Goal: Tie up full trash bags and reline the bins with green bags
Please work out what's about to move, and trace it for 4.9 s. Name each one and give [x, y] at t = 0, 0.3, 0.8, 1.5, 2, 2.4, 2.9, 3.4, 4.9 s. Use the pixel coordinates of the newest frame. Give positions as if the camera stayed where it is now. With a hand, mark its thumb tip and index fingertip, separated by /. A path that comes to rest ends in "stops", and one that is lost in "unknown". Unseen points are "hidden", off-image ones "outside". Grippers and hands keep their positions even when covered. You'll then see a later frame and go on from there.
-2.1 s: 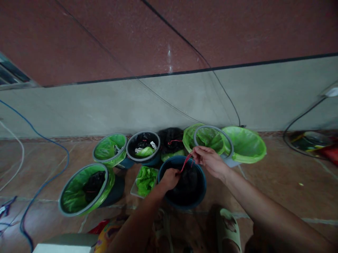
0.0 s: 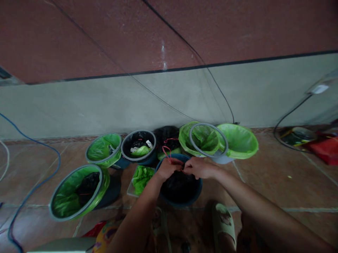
left hand: [182, 168]/[184, 166] [179, 168]/[184, 171] [178, 164]/[183, 161] [174, 165]/[174, 168] [173, 164]/[172, 168] [183, 169]/[182, 167] [180, 167]/[182, 169] [179, 168]/[178, 167] [174, 180]/[173, 166]
right hand: [185, 169]/[187, 174] [184, 161]/[177, 162] [183, 168]/[178, 168] [189, 161]/[187, 165] [194, 167]/[191, 168] [183, 164]/[183, 169] [182, 166]/[178, 170] [183, 169]/[182, 172] [190, 168]/[185, 168]

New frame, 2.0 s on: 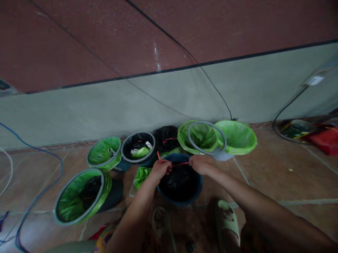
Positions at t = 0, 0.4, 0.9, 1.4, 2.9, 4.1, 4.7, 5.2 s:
black trash bag with red drawstring: [180, 181] [181, 181] [181, 183] [180, 183] [181, 180] [182, 176] [162, 137] [163, 135]
left hand: [172, 164]/[171, 168] [182, 168]/[181, 166] [179, 166]/[181, 169] [179, 168]/[177, 166] [175, 180]/[174, 166] [173, 154]/[164, 142] [158, 142]/[155, 133] [148, 159]/[150, 152]
right hand: [194, 165]/[191, 167] [182, 163]/[182, 168] [181, 166]/[178, 170] [183, 169]/[182, 172] [189, 167]/[184, 167] [178, 142]/[174, 143] [165, 136]/[169, 130] [161, 139]/[158, 132]

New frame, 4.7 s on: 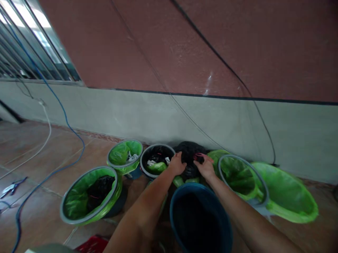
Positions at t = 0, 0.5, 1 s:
left hand: [185, 163]/[183, 151] [166, 177]/[169, 169] [165, 174]/[167, 169]
right hand: [194, 159]/[198, 153] [185, 159]/[183, 150] [182, 169]/[181, 162]

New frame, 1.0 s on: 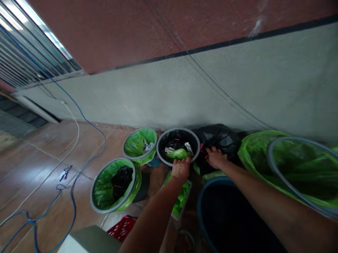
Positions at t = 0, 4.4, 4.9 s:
green bin liner bag: hidden [282, 246] outside
white tray of green bags: [180, 199] [154, 196] [157, 188]
left hand: [186, 165]/[189, 159] [163, 215]/[164, 215] [166, 205]/[166, 202]
right hand: [207, 158]/[205, 148] outside outside

